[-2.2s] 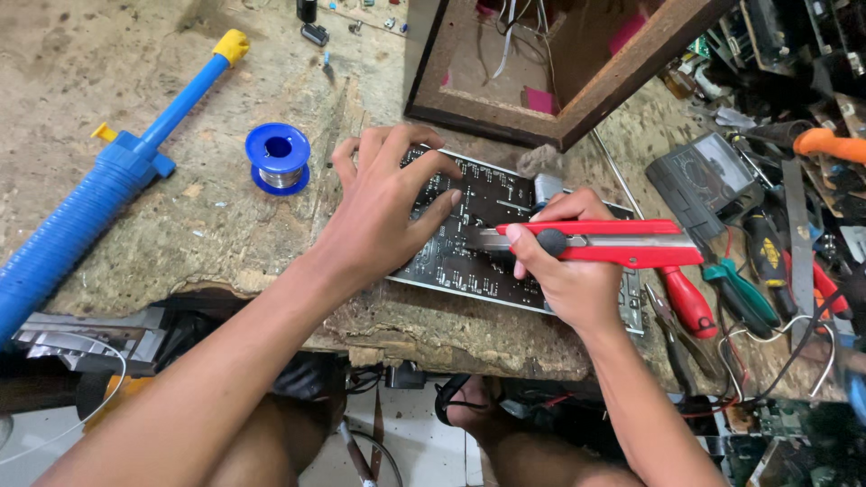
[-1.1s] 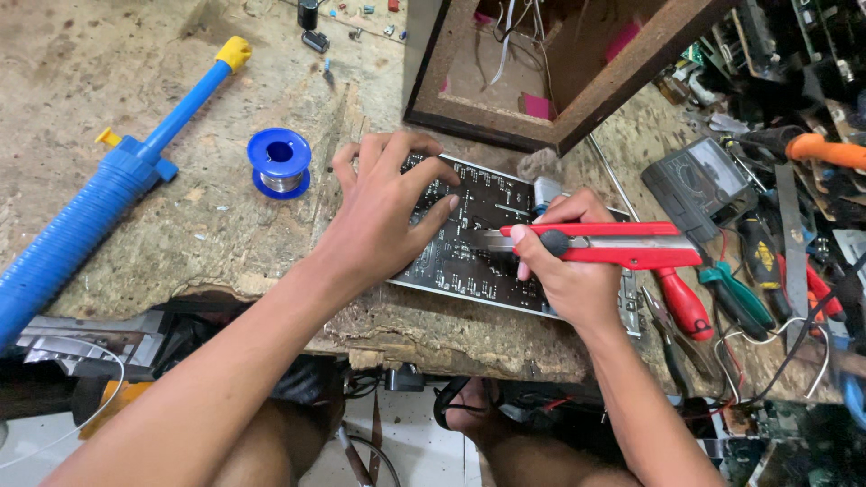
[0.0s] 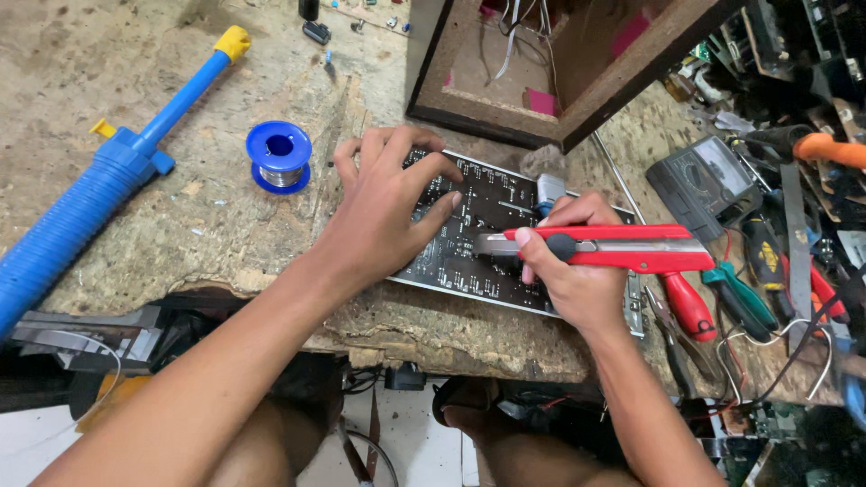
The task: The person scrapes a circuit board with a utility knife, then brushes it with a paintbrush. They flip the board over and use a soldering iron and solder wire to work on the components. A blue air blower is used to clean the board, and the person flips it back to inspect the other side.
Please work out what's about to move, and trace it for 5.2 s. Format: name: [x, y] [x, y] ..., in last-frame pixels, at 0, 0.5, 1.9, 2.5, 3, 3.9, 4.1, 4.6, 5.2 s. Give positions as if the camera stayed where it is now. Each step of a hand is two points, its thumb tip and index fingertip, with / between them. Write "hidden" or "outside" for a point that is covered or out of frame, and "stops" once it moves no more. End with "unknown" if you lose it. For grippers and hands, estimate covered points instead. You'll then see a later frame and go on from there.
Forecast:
red utility knife: [602, 248] [595, 249] [607, 249] [603, 252] [604, 253] [704, 253] [670, 215] [648, 201] [648, 201]
black circuit board: [487, 233] [485, 235] [485, 236] [486, 235] [484, 234] [514, 240] [522, 240] [516, 241] [503, 243]
blue-handled paintbrush: [551, 200] [551, 200] [551, 200] [551, 200] [551, 200] [551, 200] [551, 200] [555, 226] [563, 258]
left hand: [459, 200]/[454, 187] [458, 199]/[453, 186] [458, 204]/[454, 187] [459, 205]/[455, 188] [458, 204]/[454, 187] [486, 231]/[490, 211] [496, 241]/[499, 223] [490, 238]/[486, 242] [482, 242]/[476, 242]
right hand: [519, 230]/[553, 234] [512, 230]/[548, 232] [526, 227]/[561, 230] [524, 225]/[558, 232] [523, 230]/[558, 237] [693, 245]/[714, 228] [702, 249]/[700, 221] [542, 258]/[567, 264] [594, 286]/[593, 260]

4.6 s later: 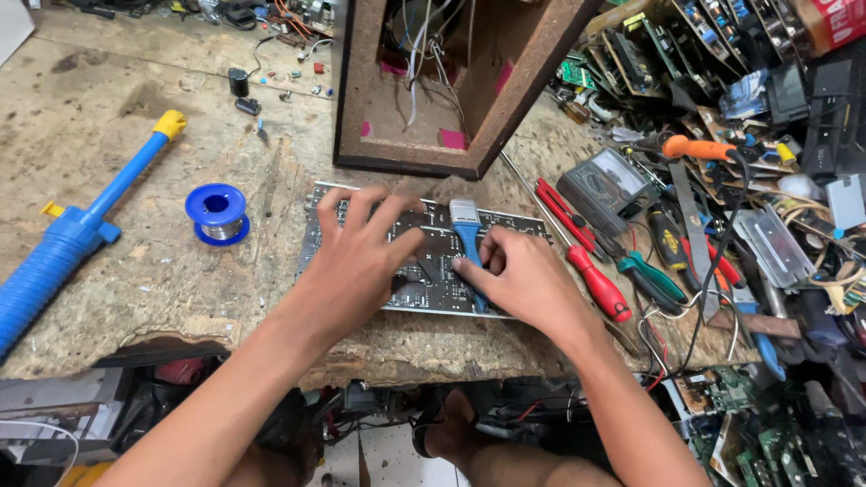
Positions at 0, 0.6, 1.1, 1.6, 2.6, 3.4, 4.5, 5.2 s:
blue-handled paintbrush: [468, 238] [481, 263] [509, 264] [478, 243] [492, 260] [473, 250] [488, 246] [477, 247]
left hand: [411, 255]/[406, 258] [405, 260]/[397, 260] [369, 255]/[411, 251] [333, 257]/[401, 248] [400, 251]/[397, 241] [400, 247]/[400, 242] [395, 246]/[395, 244] [364, 225]/[388, 214]
right hand: [460, 266]/[485, 269] [506, 283]/[503, 261] [532, 285]/[528, 271] [501, 262]/[497, 256] [503, 256]/[494, 260] [490, 246]/[476, 249] [505, 243]/[492, 248] [486, 256]/[479, 257]

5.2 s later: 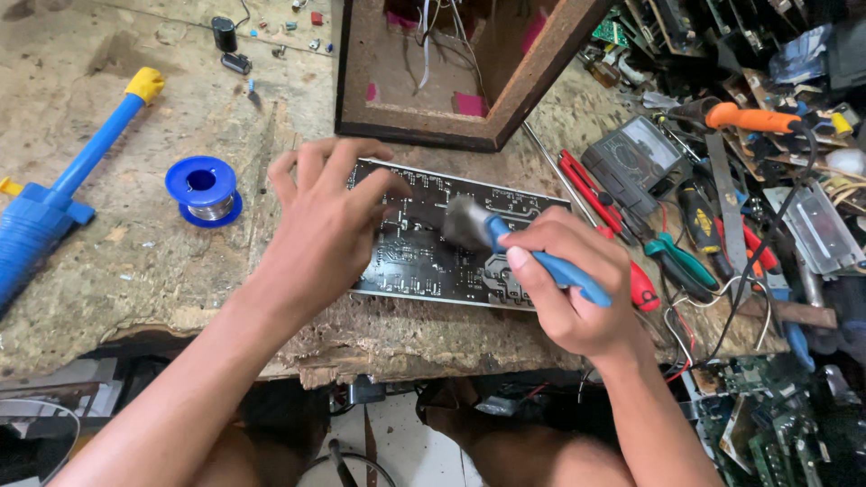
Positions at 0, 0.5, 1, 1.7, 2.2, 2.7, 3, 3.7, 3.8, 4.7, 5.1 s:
black circuit board: [440, 234] [437, 234] [445, 236] [447, 236] [449, 236] [443, 236] [447, 237] [447, 236] [448, 235] [472, 221] [472, 233]
blue-handled paintbrush: [507, 239] [490, 241] [523, 244] [591, 245] [536, 255] [521, 252] [617, 211] [586, 232] stops
left hand: [373, 206]/[400, 194] [388, 201]/[392, 183] [422, 243]/[426, 222] [417, 243]/[417, 236] [413, 239]/[416, 232] [417, 243]/[414, 233] [402, 234]/[403, 211] [350, 233]/[303, 203] [352, 232]/[311, 197] [339, 187]/[290, 143] [445, 256]/[389, 152]
right hand: [517, 249]/[507, 249] [503, 244]/[487, 244] [541, 242]/[524, 249] [590, 244]/[580, 246] [549, 253]/[531, 258] [540, 254]/[527, 258] [612, 225]/[603, 214] [499, 315]/[491, 230] [507, 312]/[495, 242] [548, 228]/[564, 238] [551, 225]/[567, 233]

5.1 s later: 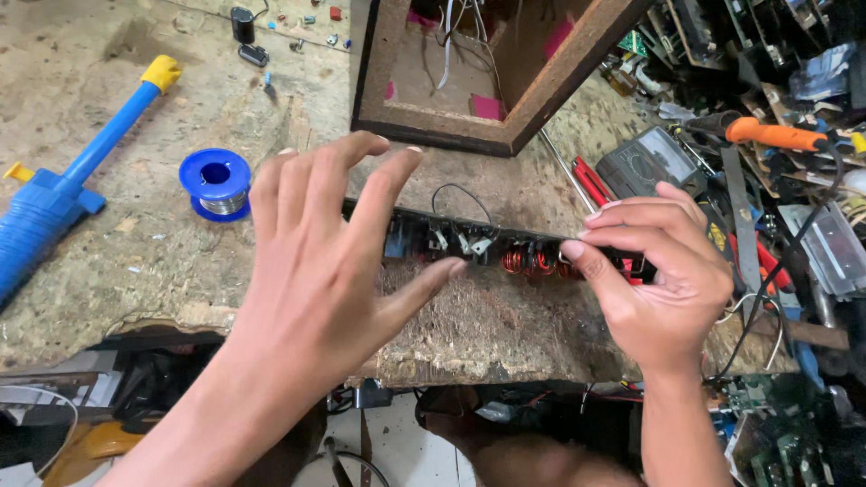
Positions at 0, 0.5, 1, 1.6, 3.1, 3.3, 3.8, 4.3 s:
black circuit board: [487, 241] [492, 233] [462, 294] [434, 285] [473, 246] [469, 197] [466, 229] [442, 287]
left hand: [460, 264]/[407, 154] [442, 240]/[423, 167] [483, 354]/[450, 265] [393, 387]/[430, 294] [459, 297]/[423, 214] [457, 273]/[419, 200] [407, 246]/[373, 188] [405, 244]/[380, 195]
right hand: [568, 236]/[585, 244] [567, 226]/[587, 231] [546, 366]/[568, 367] [518, 349]/[535, 347] [554, 275]/[566, 280] [565, 207]/[579, 209] [554, 249]/[574, 240] [507, 363]/[531, 368]

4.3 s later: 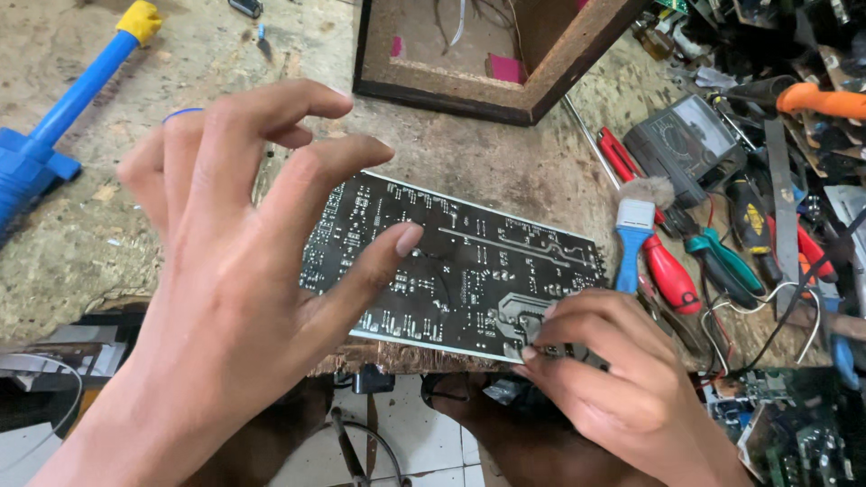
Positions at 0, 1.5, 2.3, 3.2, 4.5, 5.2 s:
black circuit board: [449, 271] [435, 253] stops
blue solder wire spool: [184, 116] [199, 144] [493, 307] [513, 241] [393, 163] [390, 211]
orange soldering iron: [798, 99] [798, 99] [798, 99] [798, 99] [851, 155] [614, 234]
left hand: [406, 223]/[376, 164] [228, 163]/[178, 79] [530, 338]/[509, 288] [521, 277]/[510, 223] [445, 209]/[400, 155] [320, 233]/[375, 196]
right hand: [520, 357]/[547, 363] [528, 360]/[521, 281] [587, 365]/[588, 341] [710, 199]/[708, 191] outside [650, 235]/[653, 231]

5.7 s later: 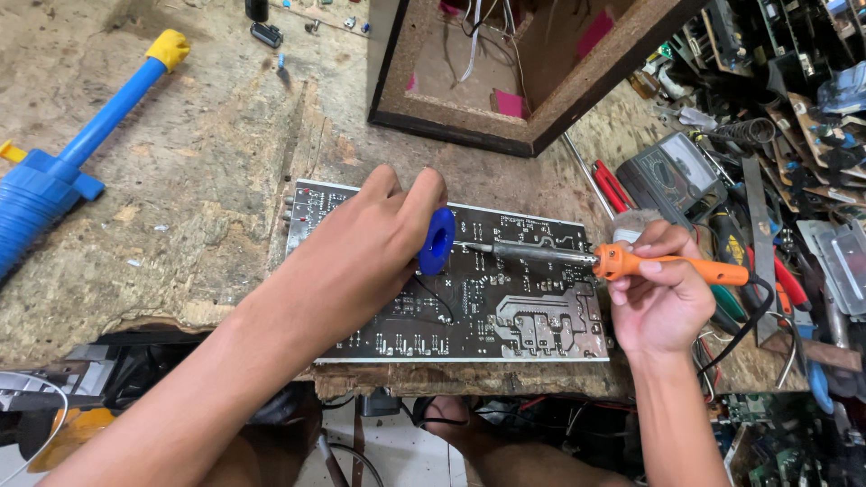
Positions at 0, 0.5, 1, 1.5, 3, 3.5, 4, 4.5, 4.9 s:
orange soldering iron: [613, 262] [611, 263] [611, 267] [612, 271] [615, 286] stops
left hand: [363, 231]/[418, 219] [385, 254]/[419, 215] [375, 252]/[420, 219] [379, 249]/[419, 217] [385, 249]/[423, 215] [376, 245]/[417, 217] [383, 243]/[417, 220] [383, 245]/[420, 218] [382, 238]/[422, 213]
right hand: [648, 268]/[651, 262] [647, 270]/[650, 265] [647, 276]/[650, 274] [650, 285]/[651, 283] [654, 306]/[659, 294] stops

